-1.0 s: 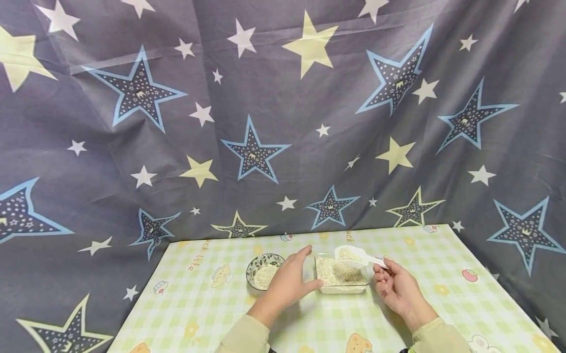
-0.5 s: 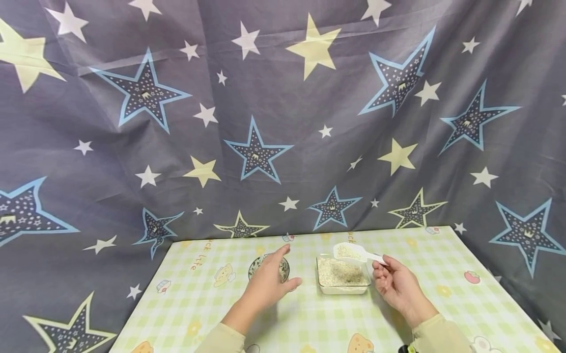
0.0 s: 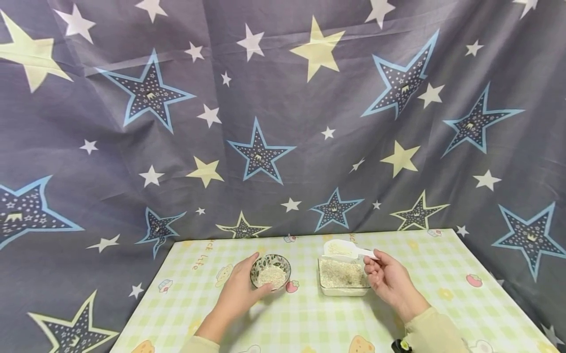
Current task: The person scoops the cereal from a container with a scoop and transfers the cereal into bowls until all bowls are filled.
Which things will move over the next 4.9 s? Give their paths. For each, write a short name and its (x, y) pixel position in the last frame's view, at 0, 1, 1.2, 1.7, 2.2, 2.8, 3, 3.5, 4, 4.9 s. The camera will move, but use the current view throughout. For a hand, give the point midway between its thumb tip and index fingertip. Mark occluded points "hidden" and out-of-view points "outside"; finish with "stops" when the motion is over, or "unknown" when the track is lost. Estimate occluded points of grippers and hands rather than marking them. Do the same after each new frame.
white plastic scoop: (348, 250) (299, 252) (294, 256) (284, 263) (284, 261) (283, 265) (282, 269) (280, 266) (291, 261) (308, 256)
right hand: (363, 251) (314, 244) (305, 247) (294, 250) (291, 250) (280, 271) (279, 278) (280, 273) (295, 257) (323, 251)

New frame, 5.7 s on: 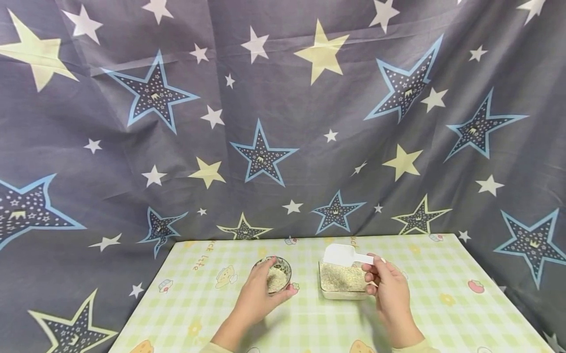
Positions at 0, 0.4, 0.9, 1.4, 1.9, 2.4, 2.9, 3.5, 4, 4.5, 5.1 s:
white plastic scoop: (346, 257) (353, 261) (351, 268) (359, 273) (356, 278) (351, 279) (349, 275) (361, 273) (364, 262) (357, 255) (334, 247)
left hand: (278, 271) (308, 274) (319, 273) (319, 271) (318, 271) (318, 270) (318, 270) (319, 270) (311, 264) (261, 267) (253, 273)
right hand: (362, 253) (368, 256) (364, 259) (369, 263) (367, 269) (362, 274) (357, 275) (377, 275) (378, 269) (371, 260) (347, 251)

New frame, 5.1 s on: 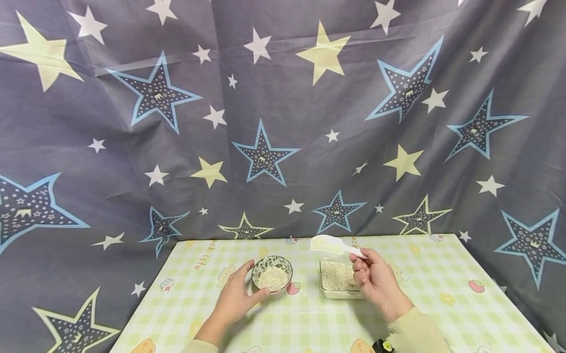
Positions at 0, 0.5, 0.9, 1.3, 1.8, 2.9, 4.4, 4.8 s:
white plastic scoop: (335, 246) (314, 245) (300, 248) (295, 251) (292, 251) (290, 249) (281, 268) (304, 256)
right hand: (349, 251) (329, 247) (316, 247) (312, 246) (303, 246) (297, 242) (282, 278) (314, 251)

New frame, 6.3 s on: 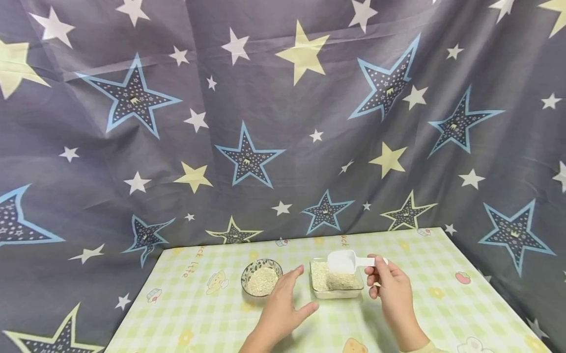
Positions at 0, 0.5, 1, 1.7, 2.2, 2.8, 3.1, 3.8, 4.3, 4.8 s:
white plastic scoop: (349, 262) (335, 273) (328, 276) (341, 272) (352, 268) (345, 277) (346, 278) (349, 274) stops
left hand: (302, 282) (310, 276) (311, 272) stops
right hand: (363, 254) (343, 261) (332, 266) (341, 265) (349, 262) (351, 272) (346, 275) (360, 273) (365, 273) (365, 273)

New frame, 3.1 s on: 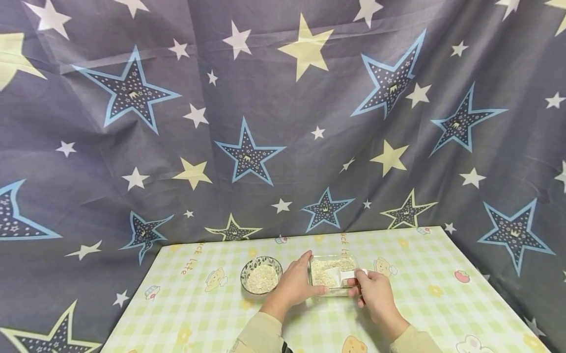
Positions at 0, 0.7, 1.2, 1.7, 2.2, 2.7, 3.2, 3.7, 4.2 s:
white plastic scoop: (346, 277) (349, 273) (351, 273) (351, 273) (351, 271) (352, 264) (349, 255) (342, 252) (335, 252)
right hand: (346, 273) (361, 272) (365, 271) (366, 272) (367, 269) (368, 261) (365, 253) (359, 249) (352, 249)

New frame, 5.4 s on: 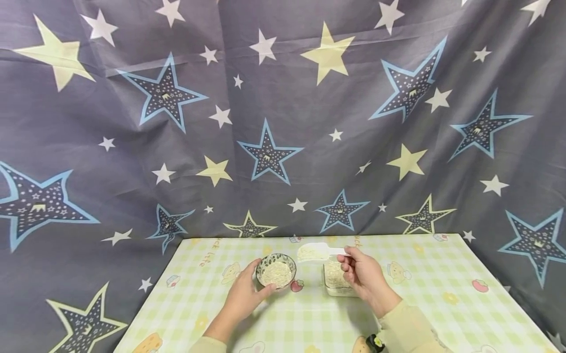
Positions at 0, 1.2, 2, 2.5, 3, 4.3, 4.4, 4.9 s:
white plastic scoop: (320, 252) (296, 257) (295, 258) (297, 257) (300, 257) (284, 265) (284, 265) (293, 267)
right hand: (336, 248) (305, 251) (303, 252) (302, 252) (298, 254) (283, 271) (283, 272) (295, 261)

